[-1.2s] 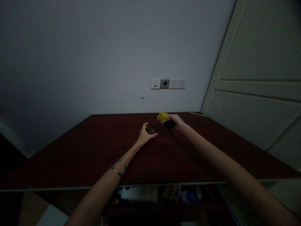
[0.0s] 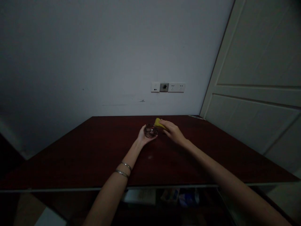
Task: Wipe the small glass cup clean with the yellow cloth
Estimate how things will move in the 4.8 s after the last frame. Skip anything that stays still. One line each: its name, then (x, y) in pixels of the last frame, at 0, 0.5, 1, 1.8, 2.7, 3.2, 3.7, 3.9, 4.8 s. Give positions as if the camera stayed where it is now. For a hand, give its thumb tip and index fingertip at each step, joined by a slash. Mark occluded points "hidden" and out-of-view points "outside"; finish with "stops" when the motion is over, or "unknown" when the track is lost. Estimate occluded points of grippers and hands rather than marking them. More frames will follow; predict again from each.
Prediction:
yellow and black cloth: (159, 124) (153, 132) (154, 129) (148, 131) (156, 124) (152, 131) (153, 129) (153, 130) (150, 135)
left hand: (147, 125)/(153, 127) (151, 129)/(155, 133) (151, 128)/(155, 132) (145, 124)/(147, 127) (145, 125)/(152, 127) (151, 128)/(154, 132) unknown
right hand: (163, 129)/(159, 123) (158, 139)/(151, 140) (156, 138)/(152, 138) (152, 136)/(151, 134) (159, 128)/(153, 123) (156, 139)/(150, 140) (154, 139)/(150, 139) (153, 137)/(149, 136) (149, 133)/(147, 133)

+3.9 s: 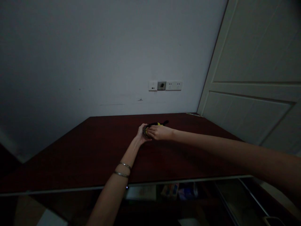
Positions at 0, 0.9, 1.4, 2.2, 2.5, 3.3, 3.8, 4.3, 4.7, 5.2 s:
small glass cup: (147, 132) (148, 131) (148, 131) (149, 133) (149, 131) (147, 129) (149, 134) (150, 138) (148, 132) (145, 130)
yellow and black cloth: (151, 128) (149, 133) (161, 118) (154, 128) (157, 127) (160, 120) (151, 128) (151, 132) (151, 128) (150, 132)
right hand: (151, 135)/(148, 134) (148, 131)/(146, 131) (164, 118)/(161, 116) (152, 143)/(151, 120) (152, 137)/(155, 119) (160, 123)/(157, 116) (157, 136)/(151, 137) (157, 143)/(153, 145) (158, 138)/(151, 138) (150, 131)/(147, 133)

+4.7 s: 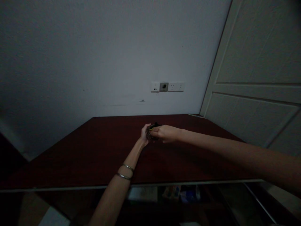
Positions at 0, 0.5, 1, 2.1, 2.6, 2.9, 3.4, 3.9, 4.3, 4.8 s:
small glass cup: (150, 133) (147, 131) (147, 131) (148, 130) (148, 130) (148, 131) (150, 131) (148, 128) (144, 128) (148, 135)
yellow and black cloth: (153, 129) (152, 133) (156, 125) (152, 127) (153, 130) (150, 134) (150, 137) (147, 134) (155, 126) (149, 131)
left hand: (151, 124)/(155, 129) (145, 123)/(147, 127) (145, 122)/(151, 123) (145, 124)/(148, 122) (147, 126)/(150, 123) (145, 126)/(149, 124) (147, 127)/(151, 126) (142, 124)/(147, 124) (141, 122)/(144, 123) (148, 126)/(152, 129)
right hand: (160, 139)/(153, 138) (152, 132)/(149, 134) (160, 123)/(152, 120) (152, 137)/(146, 131) (153, 144)/(148, 131) (147, 142)/(144, 132) (149, 140)/(147, 136) (148, 134)/(149, 124) (156, 134)/(152, 120) (156, 137)/(148, 137)

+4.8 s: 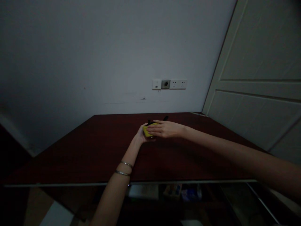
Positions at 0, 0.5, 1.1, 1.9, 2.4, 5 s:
yellow and black cloth: (150, 129) (153, 128) (156, 129) (156, 130) (163, 123) (155, 126)
right hand: (157, 135)/(149, 135) (159, 135)/(152, 137) (157, 137)/(152, 135) (163, 129)/(153, 128) (162, 121)/(163, 114) (163, 131)/(153, 129)

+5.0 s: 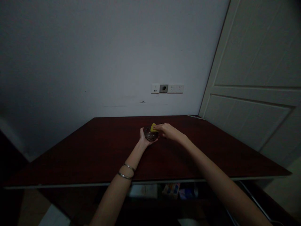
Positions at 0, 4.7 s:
right hand: (161, 133)/(152, 131) (163, 143)/(154, 132)

